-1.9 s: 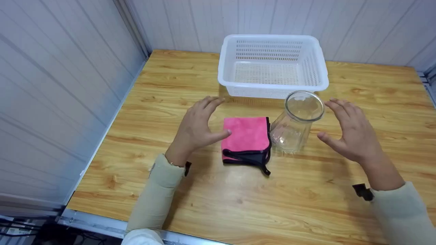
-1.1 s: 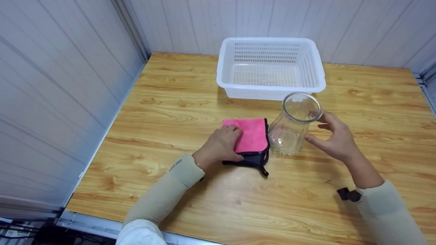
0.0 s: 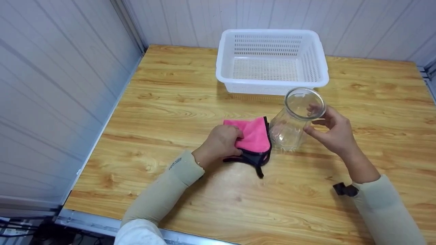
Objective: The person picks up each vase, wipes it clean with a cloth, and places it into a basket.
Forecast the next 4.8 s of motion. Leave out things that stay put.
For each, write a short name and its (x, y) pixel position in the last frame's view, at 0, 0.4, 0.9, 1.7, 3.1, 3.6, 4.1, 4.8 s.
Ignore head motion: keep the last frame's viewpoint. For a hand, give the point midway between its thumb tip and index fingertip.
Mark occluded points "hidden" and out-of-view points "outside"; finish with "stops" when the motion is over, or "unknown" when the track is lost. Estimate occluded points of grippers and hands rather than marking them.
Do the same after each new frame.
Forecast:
pink cloth with black trim: (248, 140) (248, 138) (255, 123) (276, 119) (278, 122) (275, 127) (274, 127) (278, 118)
left hand: (238, 145) (236, 140) (243, 123) (273, 118) (279, 112) (273, 118) (275, 115) (279, 107)

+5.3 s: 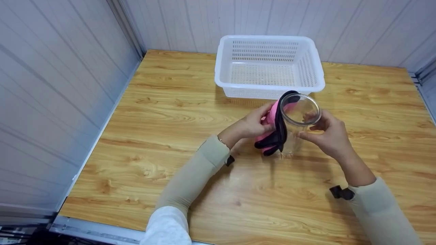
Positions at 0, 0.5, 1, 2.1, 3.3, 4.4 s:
pink cloth with black trim: (275, 125) (271, 132) (276, 127) (271, 133) (277, 124) (276, 132)
left hand: (276, 115) (269, 124) (276, 118) (269, 126) (277, 115) (274, 121)

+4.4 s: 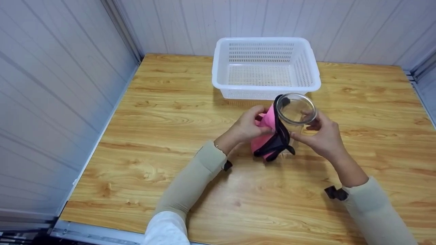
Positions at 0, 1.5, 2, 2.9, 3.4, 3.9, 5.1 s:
pink cloth with black trim: (274, 132) (273, 132) (274, 125) (265, 135) (274, 124) (271, 130) (273, 123)
left hand: (271, 121) (271, 120) (272, 113) (262, 128) (272, 117) (269, 125) (270, 115)

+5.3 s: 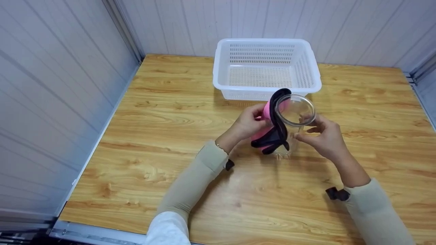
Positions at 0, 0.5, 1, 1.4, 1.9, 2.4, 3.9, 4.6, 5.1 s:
pink cloth with black trim: (272, 123) (266, 131) (264, 134) (270, 132) (273, 126) (271, 128) (271, 129) (267, 134) (273, 127)
left hand: (270, 116) (264, 124) (262, 128) (270, 122) (273, 116) (272, 118) (269, 122) (267, 124) (272, 116)

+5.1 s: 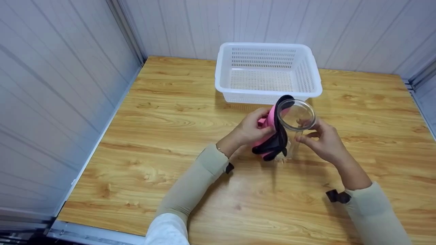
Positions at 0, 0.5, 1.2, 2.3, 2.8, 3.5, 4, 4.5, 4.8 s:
pink cloth with black trim: (274, 131) (270, 133) (265, 138) (270, 134) (265, 138) (273, 133) (270, 136) (264, 140) (266, 138)
left hand: (273, 119) (272, 123) (266, 127) (269, 125) (265, 131) (272, 122) (270, 129) (265, 133) (269, 127)

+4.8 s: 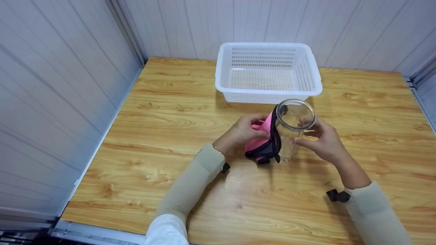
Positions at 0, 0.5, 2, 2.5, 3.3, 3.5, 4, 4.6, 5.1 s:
pink cloth with black trim: (266, 137) (272, 130) (267, 135) (270, 129) (265, 134) (264, 134) (264, 134) (269, 131) (271, 129)
left hand: (269, 126) (272, 118) (269, 122) (271, 117) (265, 124) (265, 124) (266, 124) (270, 118) (271, 121)

